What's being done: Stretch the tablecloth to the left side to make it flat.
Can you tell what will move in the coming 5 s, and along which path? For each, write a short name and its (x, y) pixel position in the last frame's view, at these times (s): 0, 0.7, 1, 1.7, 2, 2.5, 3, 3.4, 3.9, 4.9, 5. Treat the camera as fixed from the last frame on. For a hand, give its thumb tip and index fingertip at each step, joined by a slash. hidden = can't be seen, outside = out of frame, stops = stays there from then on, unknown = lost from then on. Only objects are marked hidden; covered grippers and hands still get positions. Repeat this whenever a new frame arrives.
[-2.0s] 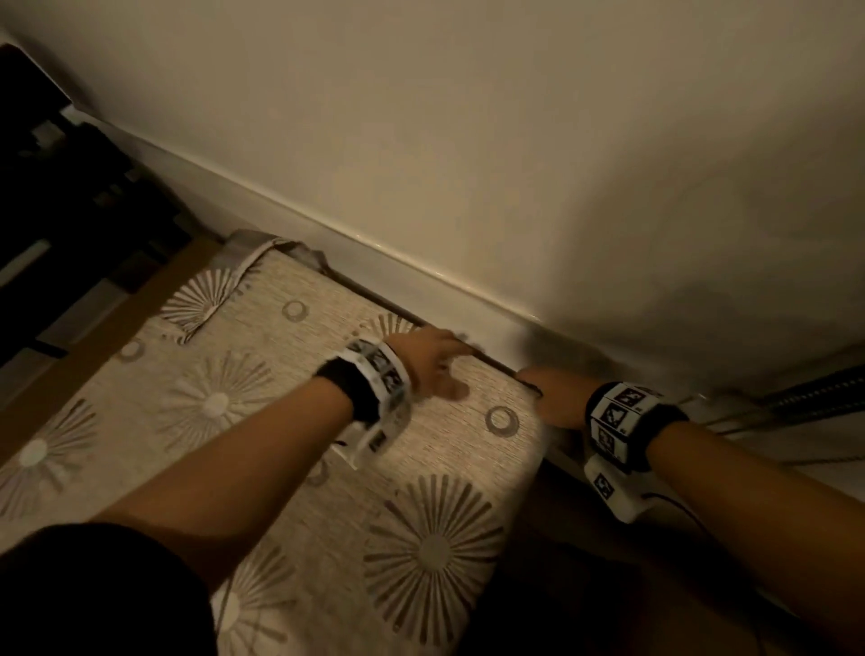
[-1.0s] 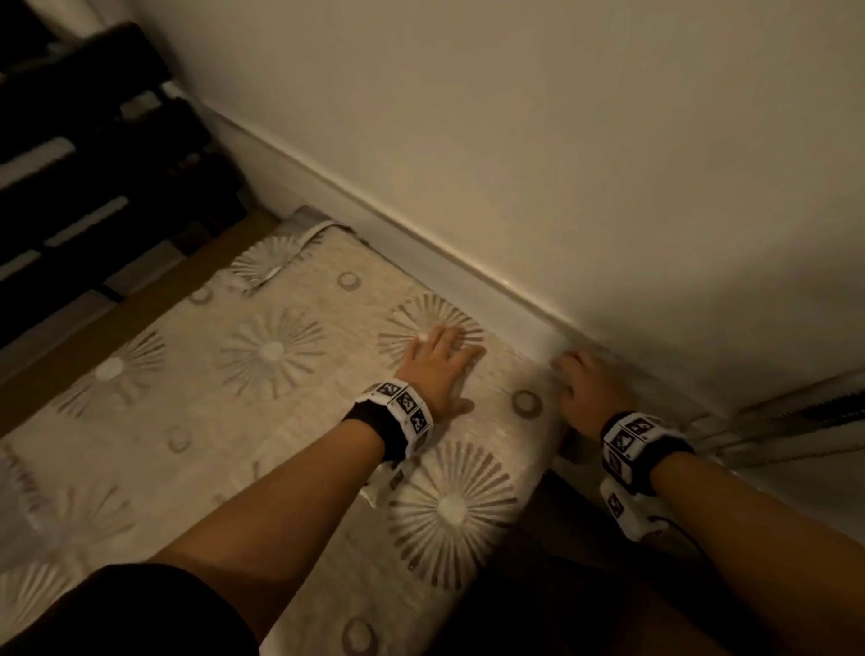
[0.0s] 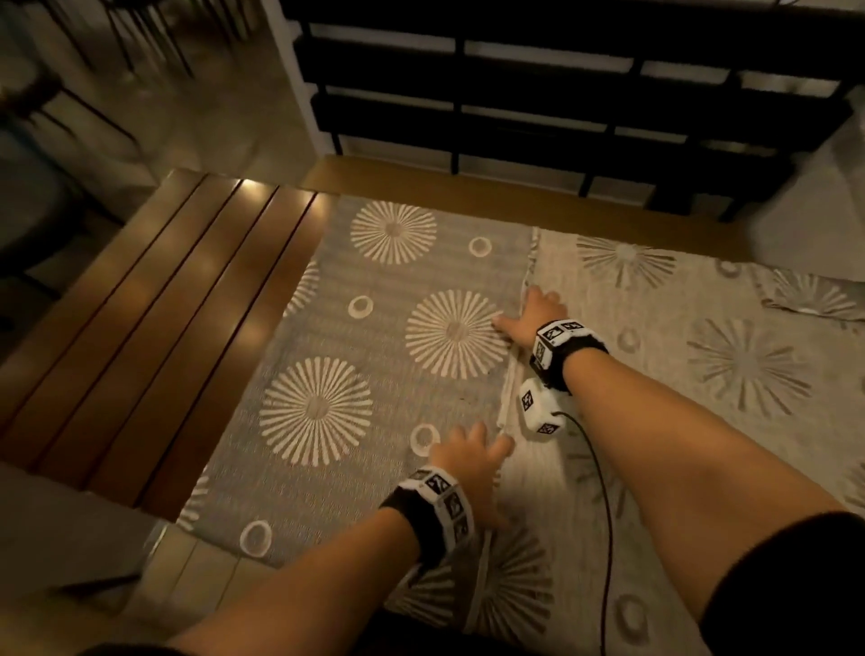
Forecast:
grey sunburst-patterned tablecloth: (541, 419) (433, 409) (306, 399) (184, 332) (182, 340) (154, 347) (152, 361) (148, 355) (149, 348) (214, 295) (212, 288)
left hand: (512, 522)/(503, 447) (210, 465)/(242, 417) (73, 457)/(96, 394) outside outside outside outside outside outside (147, 201)/(155, 182) (147, 203)/(160, 197)
right hand: (496, 320)/(528, 295) (360, 253)/(351, 228) (235, 245)/(224, 208) (104, 198)/(112, 163) (118, 231)/(111, 216) (21, 337)/(32, 341) outside outside (4, 333)/(12, 330) (181, 182)/(186, 185) (179, 182)/(181, 183)

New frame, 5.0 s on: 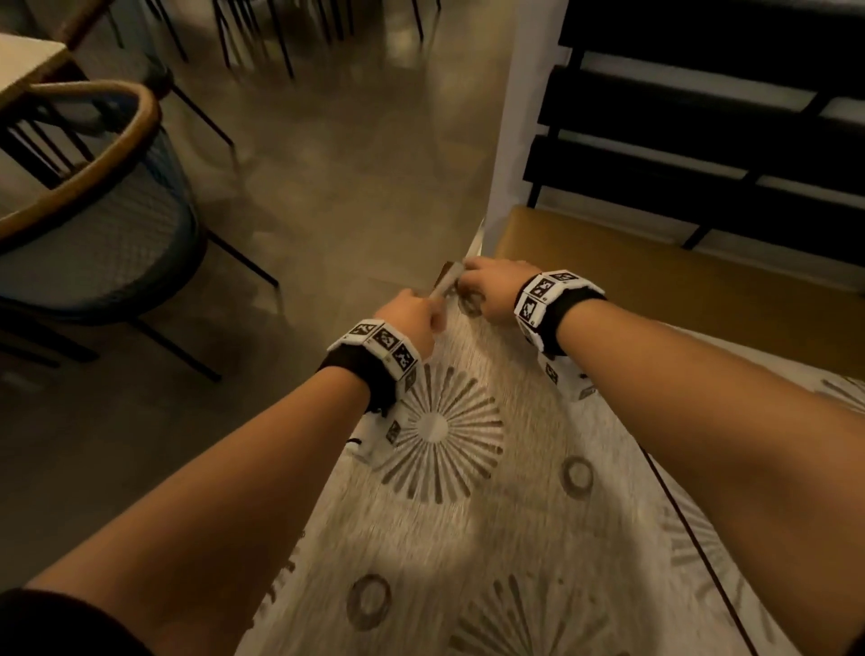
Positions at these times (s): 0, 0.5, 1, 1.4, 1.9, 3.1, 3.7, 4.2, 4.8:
grey sunburst-patterned tablecloth: (554, 500) (531, 495) (524, 488) (522, 463) (526, 429) (643, 607) outside outside outside
left hand: (425, 330)/(440, 320) (408, 309)/(408, 316) (441, 351)/(435, 295) (440, 357)/(432, 291) (438, 358)/(435, 291) (436, 382)/(437, 326) outside outside outside/(414, 582)
right hand: (476, 302)/(464, 296) (466, 299)/(446, 237) (453, 299)/(436, 275) (462, 270)/(416, 233) (432, 260)/(438, 268) (571, 452)/(566, 403) outside outside outside/(512, 588)

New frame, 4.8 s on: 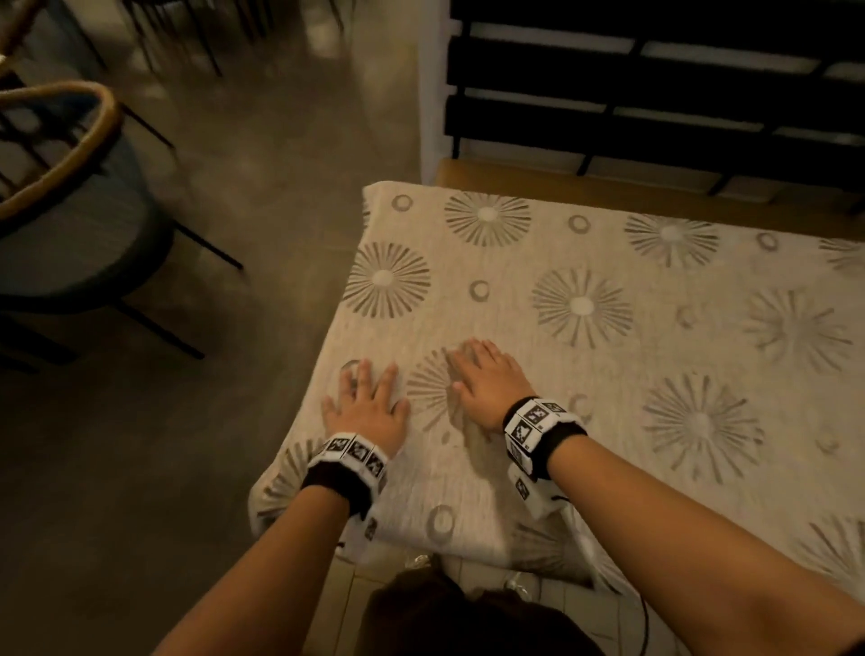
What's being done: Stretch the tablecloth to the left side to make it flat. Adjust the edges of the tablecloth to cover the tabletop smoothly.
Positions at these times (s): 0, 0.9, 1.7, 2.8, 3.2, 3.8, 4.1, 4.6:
grey sunburst-patterned tablecloth: (595, 379) (685, 390) outside outside outside outside outside outside
left hand: (404, 397)/(391, 364) (561, 474)/(535, 418) outside outside outside outside outside outside
right hand: (455, 380)/(450, 348) outside outside outside outside outside outside outside

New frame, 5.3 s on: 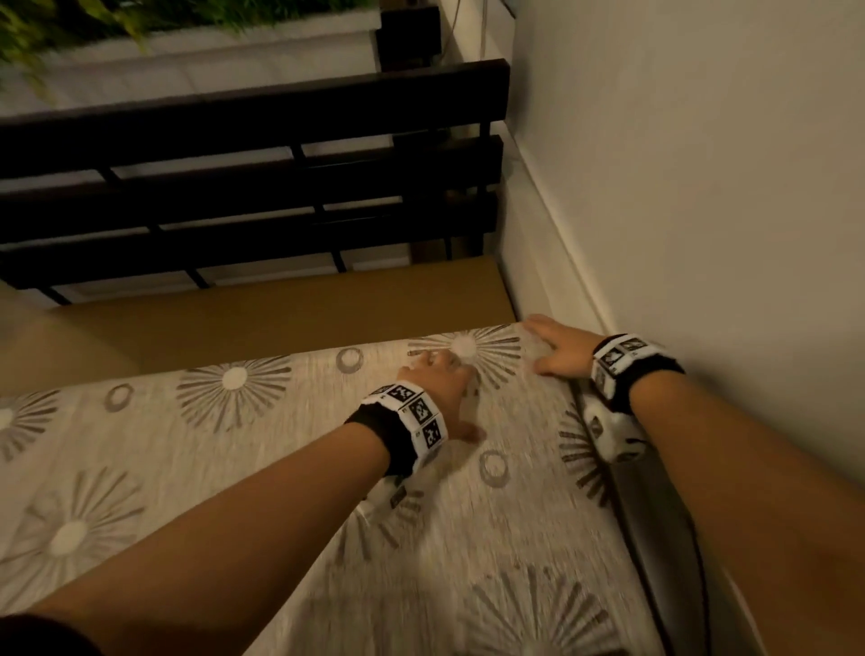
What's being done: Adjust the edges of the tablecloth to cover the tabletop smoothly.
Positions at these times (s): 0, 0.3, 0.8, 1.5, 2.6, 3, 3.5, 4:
grey sunburst-patterned tablecloth: (331, 500) (300, 515) (146, 585) outside (268, 505) (277, 507) (93, 531) outside
left hand: (484, 435)/(469, 366) (475, 447)/(466, 375) (168, 518)/(139, 482) outside (266, 414)/(264, 362) (268, 416)/(266, 365) (53, 413)/(50, 388) outside
right hand: (530, 368)/(524, 320) (543, 360)/(546, 345) (327, 509)/(337, 460) outside (377, 353)/(395, 331) (506, 353)/(526, 345) (61, 421)/(83, 392) outside

